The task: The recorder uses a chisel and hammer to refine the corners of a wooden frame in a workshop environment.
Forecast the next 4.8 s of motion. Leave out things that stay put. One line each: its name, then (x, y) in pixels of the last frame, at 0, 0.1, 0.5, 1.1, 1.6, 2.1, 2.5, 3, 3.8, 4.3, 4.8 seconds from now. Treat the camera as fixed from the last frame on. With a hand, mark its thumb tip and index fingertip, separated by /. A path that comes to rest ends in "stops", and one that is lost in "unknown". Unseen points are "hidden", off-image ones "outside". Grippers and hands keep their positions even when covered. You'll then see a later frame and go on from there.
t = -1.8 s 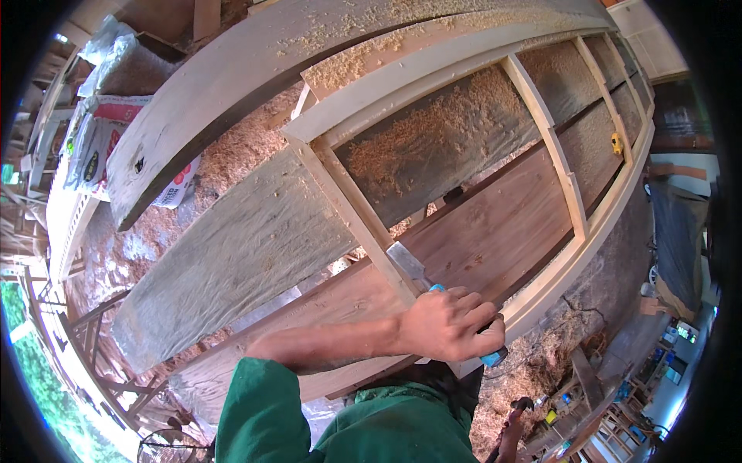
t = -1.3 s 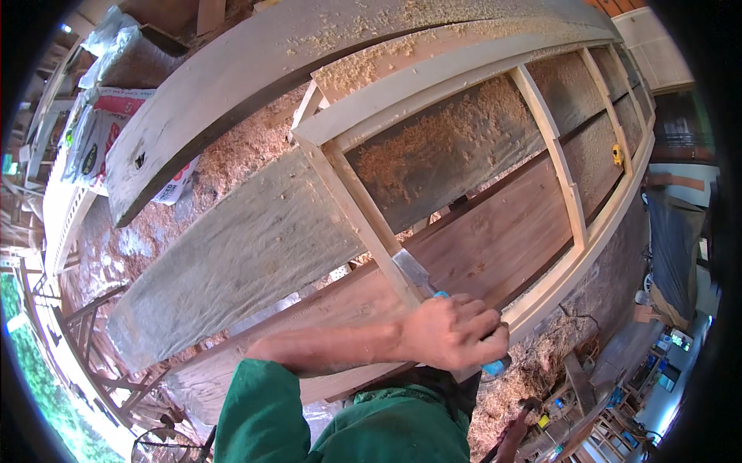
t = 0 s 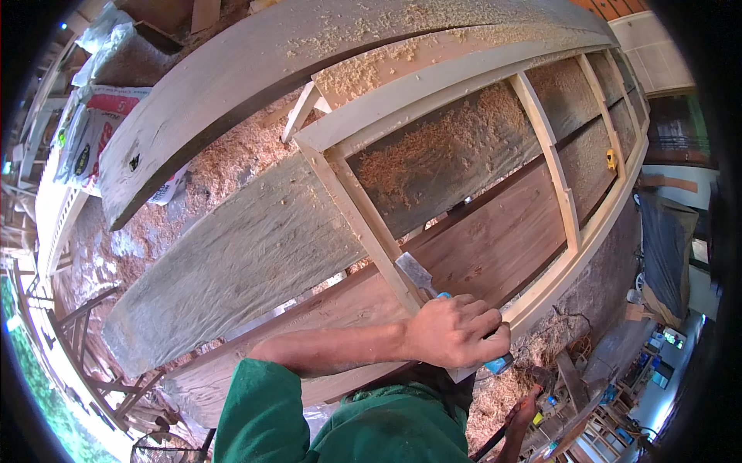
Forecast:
blue-handled chisel: (445, 301) (445, 301) (444, 300) (444, 304) (452, 297) (443, 294) (438, 290) (378, 183) (439, 314) (443, 295) (424, 280)
claw hammer with orange and black handle: (518, 411) (518, 411) (520, 409) (577, 427) (581, 440) (513, 360) (516, 360) (554, 398) (538, 392) (566, 447) (512, 350)
left hand: (485, 340)/(496, 329) (486, 341)/(495, 329) (488, 340)/(495, 329) (476, 334)/(486, 314) (480, 325)/(483, 311) (471, 317)/(474, 303) (460, 311)/(462, 296) (391, 179)/(388, 179) (466, 334)/(477, 326) (462, 318)/(483, 301) (438, 282)/(440, 273)
right hand: (540, 389)/(523, 406) (539, 389)/(523, 405) (541, 387)/(523, 402) (595, 424)/(589, 414) (581, 434)/(575, 419) (512, 392)/(533, 369) (503, 366)/(525, 338) (560, 397)/(561, 375) (552, 387)/(540, 371) (563, 452)/(568, 426) (504, 351)/(511, 339)

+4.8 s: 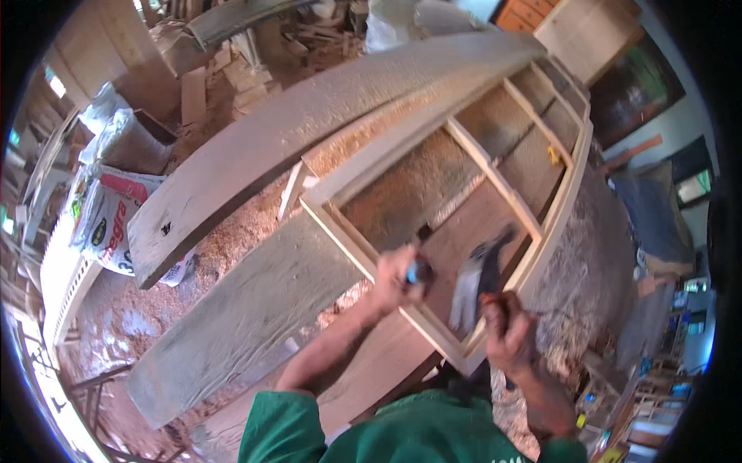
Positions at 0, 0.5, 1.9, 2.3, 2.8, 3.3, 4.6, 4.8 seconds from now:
blue-handled chisel: (410, 277) (383, 260) (379, 263) (409, 290) (403, 294) (415, 300) (427, 296) (430, 290)
claw hammer with orange and black handle: (492, 306) (525, 314) (531, 339) (545, 355) (554, 357) (546, 355) (546, 360) (546, 361)
left hand: (422, 277)/(420, 266) (345, 216)/(341, 236) (343, 253)/(336, 221) (418, 262)/(398, 252) (395, 265)/(386, 284) (439, 286)/(422, 301) (452, 287)/(440, 299) (456, 281)/(445, 293)
right hand: (483, 306)/(489, 300) (498, 314)/(512, 309) (507, 336)/(523, 339) (530, 343)/(541, 348) (541, 345)/(548, 350) (533, 346)/(538, 352) (534, 351)/(537, 357) (535, 351)/(538, 358)

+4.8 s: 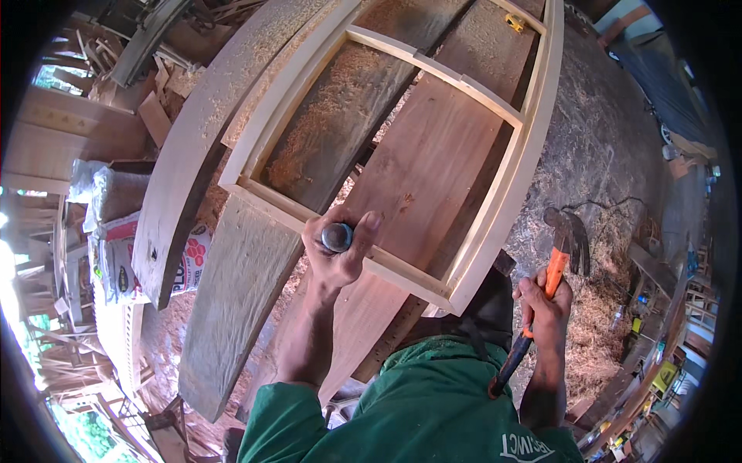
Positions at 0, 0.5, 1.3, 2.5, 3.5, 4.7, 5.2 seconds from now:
blue-handled chisel: (337, 238) (332, 249) (342, 247) (362, 232) (313, 242) (361, 259) (379, 244)
claw hammer with orange and black handle: (546, 292) (546, 286) (535, 249) (399, 268) (521, 296) (528, 280) (438, 290)
left hand: (368, 218)/(361, 235) (364, 225)/(354, 245) (369, 229)/(359, 245) (398, 236)/(392, 225) (319, 219)/(318, 234) (390, 256)/(375, 251) (405, 245)/(395, 239)
right hand: (527, 280)/(535, 288) (525, 276)/(532, 286) (523, 261)/(529, 223) (422, 284)/(402, 268) (509, 297)/(520, 257) (518, 289)/(528, 246) (447, 306)/(435, 277)

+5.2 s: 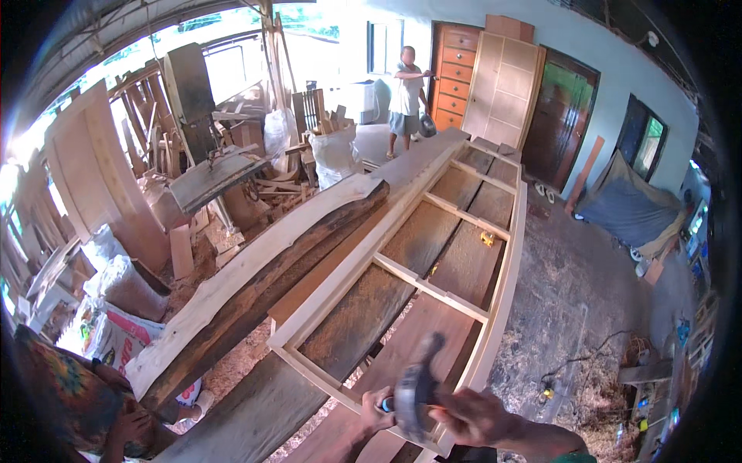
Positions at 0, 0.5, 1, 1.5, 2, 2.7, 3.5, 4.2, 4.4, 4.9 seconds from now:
blue-handled chisel: (385, 405) (392, 403) (382, 390) (368, 393) (353, 395) (362, 396) (352, 393) (352, 385) (366, 392) (367, 389)
claw hammer with orange and black handle: (435, 405) (456, 424) (451, 421) (524, 402) (516, 402) (518, 390) (515, 385) (486, 368) (460, 372) (421, 386)
left hand: (404, 406)/(397, 402) (407, 407)/(404, 398) (398, 393)/(390, 390) (382, 388)/(372, 388) (358, 374)/(357, 381) (382, 381)/(375, 392) (370, 385)/(358, 389) (368, 379)/(359, 384) (383, 383)/(374, 390) (402, 390)/(393, 376)
right hand: (440, 419)/(433, 394) (431, 435)/(424, 414) (453, 431)/(450, 407) (521, 407)/(516, 389) (511, 407)/(507, 387) (514, 397)/(512, 375) (511, 394)/(506, 376) (482, 377)/(468, 357) (460, 379)/(446, 354) (427, 394)/(407, 372)

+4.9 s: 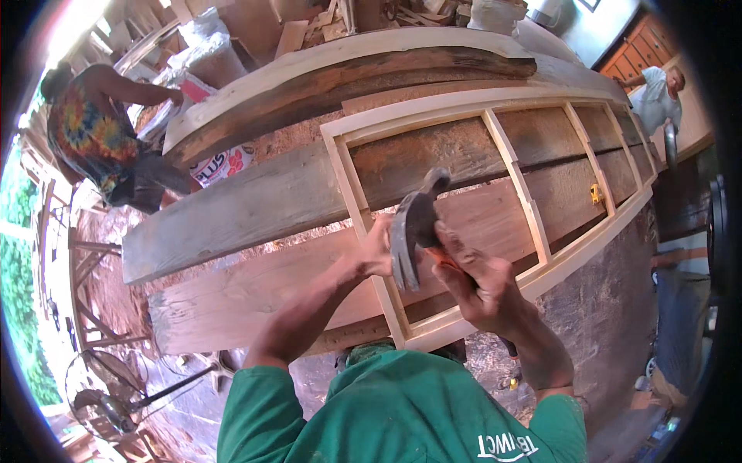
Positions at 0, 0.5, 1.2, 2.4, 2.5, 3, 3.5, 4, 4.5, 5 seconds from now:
blue-handled chisel: (388, 228) (392, 226) (374, 234) (328, 207) (326, 208) (364, 213) (373, 217) (366, 258) (415, 259) (418, 256)
claw hammer with orange and black handle: (444, 257) (501, 235) (477, 240) (499, 278) (513, 291) (485, 314) (493, 287) (474, 276) (492, 279) (461, 278)
left hand: (421, 255)/(424, 233) (415, 229)/(397, 236) (399, 242)/(393, 229) (328, 179)/(325, 190) (318, 175)/(312, 186) (375, 185)/(367, 192) (404, 211)/(392, 218) (389, 247)/(383, 239) (432, 265)/(425, 255) (437, 270)/(421, 257)
right hand: (442, 274)/(442, 228) (496, 248)/(508, 197) (469, 268)/(477, 217) (492, 289)/(502, 248) (507, 296)/(516, 262) (483, 323)/(487, 294) (489, 296)/(493, 267) (468, 290)/(475, 256) (463, 300)/(463, 268) (468, 297)/(458, 275)

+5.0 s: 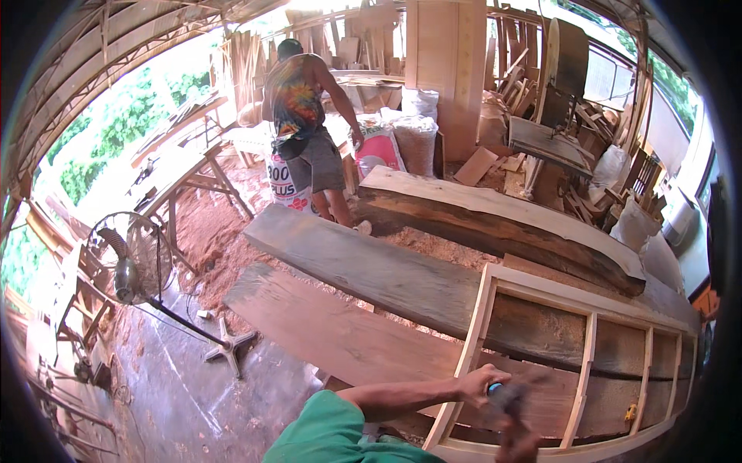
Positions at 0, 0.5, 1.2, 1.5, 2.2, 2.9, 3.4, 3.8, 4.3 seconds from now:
blue-handled chisel: (490, 389) (498, 348) (491, 338) (498, 339) (491, 350) (492, 342) (489, 340) (488, 345) (480, 329)
claw hammer with orange and black handle: (511, 417) (512, 438) (512, 450) (509, 454) (503, 461) (500, 462) outside outside outside
left hand: (496, 406)/(492, 391) (515, 357)/(502, 355) (523, 323)/(508, 327) (528, 327)/(513, 333) (521, 343)/(505, 348) (522, 334)/(505, 342) (519, 331)/(501, 340) (518, 336)/(500, 344) (504, 320)/(488, 328)
right hand: (506, 434)/(512, 413) (508, 449)/(513, 432) (506, 460)/(524, 440) (500, 462)/(519, 444) outside/(515, 450) outside/(516, 450) outside/(511, 451) outside/(511, 451) outside/(505, 455)

